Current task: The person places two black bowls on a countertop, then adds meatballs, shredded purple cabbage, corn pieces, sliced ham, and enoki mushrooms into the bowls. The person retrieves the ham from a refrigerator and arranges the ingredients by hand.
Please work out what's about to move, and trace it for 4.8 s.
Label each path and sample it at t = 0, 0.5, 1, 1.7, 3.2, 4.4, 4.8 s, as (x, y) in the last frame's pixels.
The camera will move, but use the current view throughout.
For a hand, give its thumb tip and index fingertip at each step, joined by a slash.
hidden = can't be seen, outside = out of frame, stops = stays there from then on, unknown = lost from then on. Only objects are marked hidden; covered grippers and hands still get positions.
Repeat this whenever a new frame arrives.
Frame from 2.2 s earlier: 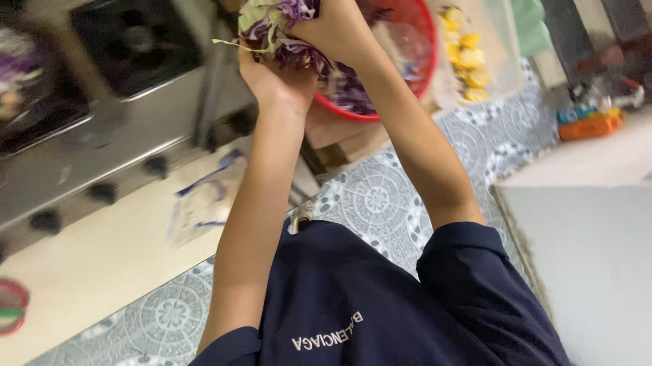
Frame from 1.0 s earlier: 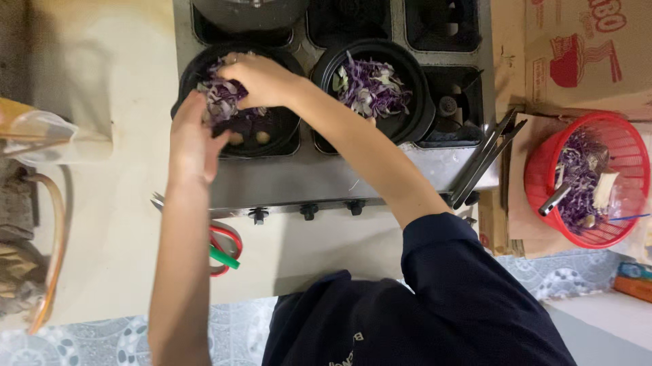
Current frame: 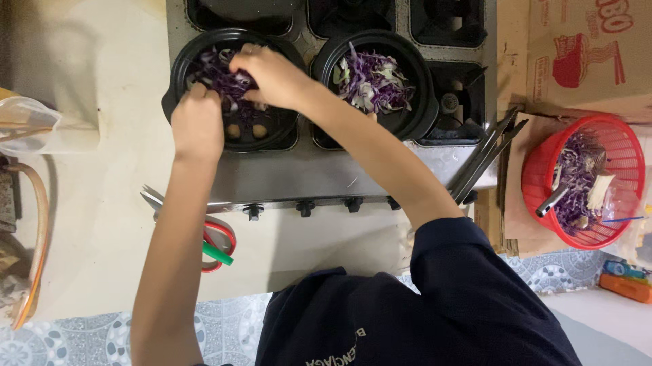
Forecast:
handful of shredded purple cabbage: (224, 79) (235, 79) (233, 78) (227, 75) (231, 91) hidden hidden
left hand: (210, 103)/(212, 99) (221, 101)/(204, 70) (231, 96)/(215, 61) (215, 100)/(210, 101) (321, 180)/(319, 173) (598, 273)/(602, 268) (601, 210)/(609, 201)
right hand: (249, 94)/(233, 67) (271, 91)/(259, 69) (238, 66)/(230, 57) (231, 84)/(225, 75) (276, 132)/(275, 113) (602, 258)/(599, 253) (624, 211)/(630, 200)

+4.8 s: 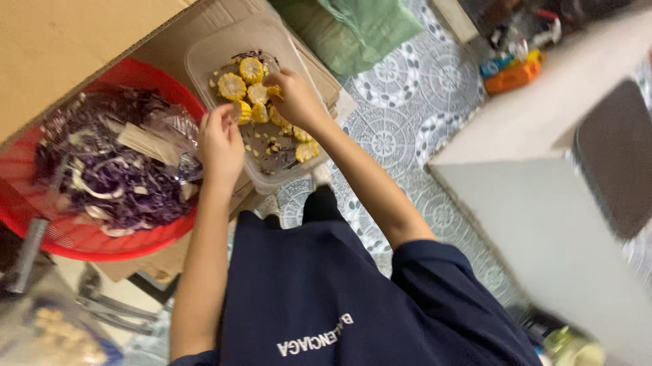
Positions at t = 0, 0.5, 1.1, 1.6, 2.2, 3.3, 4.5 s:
yellow corn cob slice: hidden hidden (212, 80) (247, 120) (243, 130) hidden outside
yellow corn cob slice: hidden hidden hidden (258, 63) (244, 41) (278, 42) (76, 325)
left hand: (233, 123)/(231, 106) (217, 76)/(208, 66) (224, 79)/(203, 73) (257, 117)/(235, 115) (254, 130)/(235, 135) (255, 127)/(248, 121) (127, 356)/outside
right hand: (271, 96)/(260, 81) (276, 96)/(264, 93) (281, 120)/(273, 128) (269, 96)/(257, 96) (249, 47)/(239, 34) (283, 48)/(273, 32) (89, 317)/(57, 320)

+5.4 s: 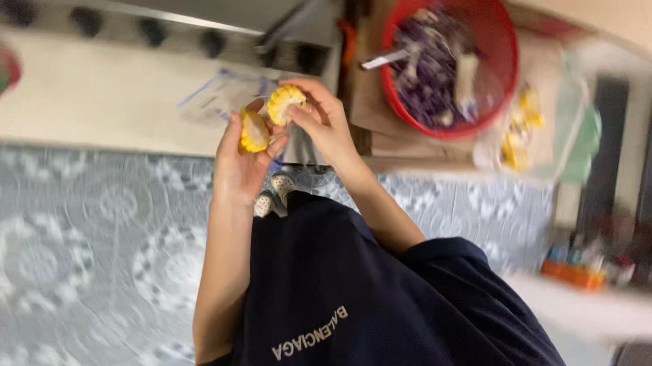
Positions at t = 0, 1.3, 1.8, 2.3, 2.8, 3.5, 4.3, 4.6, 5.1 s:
yellow corn cob slice: (253, 131) (517, 356) outside outside outside outside outside outside outside
left hand: (232, 116)/(259, 104) (508, 328)/(502, 329) outside outside outside outside outside outside outside
right hand: (292, 110)/(288, 84) outside outside outside outside outside outside outside outside

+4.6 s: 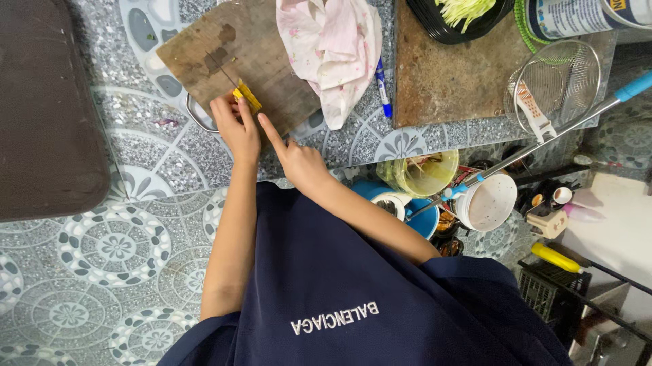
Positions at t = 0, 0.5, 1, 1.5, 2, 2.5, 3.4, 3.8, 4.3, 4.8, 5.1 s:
yellow corn cob slice: (247, 98) (248, 90) (248, 90) (248, 90) (248, 90) (235, 73) (113, 183) outside outside outside outside
thin yellow corn cob slice: hidden hidden hidden hidden hidden hidden (147, 144) outside outside outside outside
green-handled knife: (253, 107) (255, 112) (256, 109) (261, 98) (260, 94) (254, 74) (239, 47) (239, 47) hidden hidden hidden
left hand: (242, 99)/(238, 97) outside (267, 6)/outside (280, 4)/outside outside (257, 79)/(227, 63) (169, 155)/(90, 137) (12, 353)/outside outside outside outside
right hand: (292, 154)/(267, 117) (287, 161)/(265, 122) (287, 152)/(267, 117) (288, 138)/(269, 101) (292, 135)/(271, 101) (285, 127)/(290, 86) (156, 144)/(133, 126) outside outside outside outside

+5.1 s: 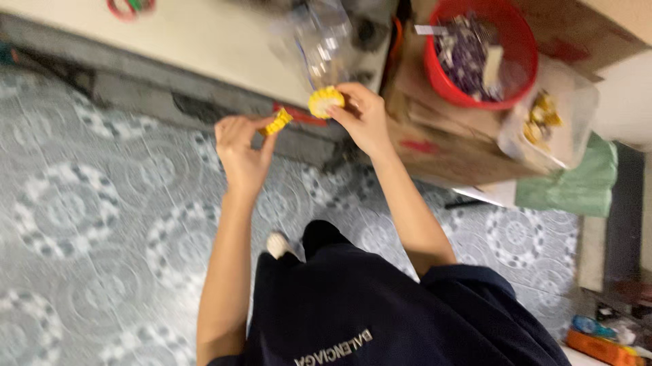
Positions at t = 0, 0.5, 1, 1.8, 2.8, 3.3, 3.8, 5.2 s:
yellow corn cob slice: (275, 123) outside outside outside outside outside outside outside
thin yellow corn cob slice: (326, 102) outside outside outside outside outside outside (476, 154)
left hand: (277, 131)/(270, 121) outside outside outside outside outside outside (476, 155)/(472, 149)
right hand: (330, 108)/(333, 92) outside outside outside outside outside outside (527, 182)/(526, 178)

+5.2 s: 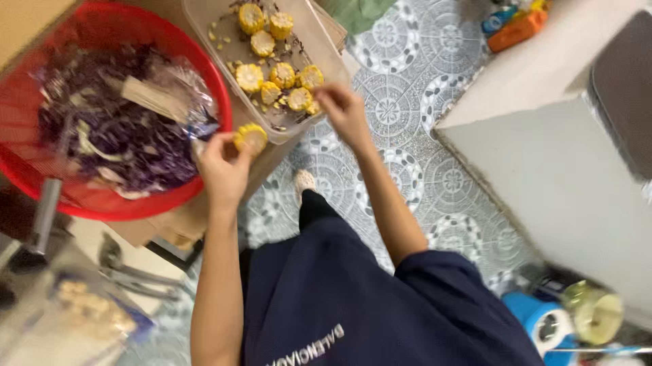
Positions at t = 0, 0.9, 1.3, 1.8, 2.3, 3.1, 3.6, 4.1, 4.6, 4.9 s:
thin yellow corn cob slice: (250, 139) (227, 110) (143, 215) outside outside outside outside outside outside outside
yellow corn cob slice: (300, 99) (264, 80) (164, 205) outside outside outside outside outside outside outside
left hand: (251, 141)/(241, 137) (230, 113)/(219, 108) (177, 221)/(134, 216) outside outside outside outside outside outside outside
right hand: (316, 91)/(310, 85) (274, 79)/(265, 74) (178, 204)/(160, 188) outside outside outside outside outside outside outside

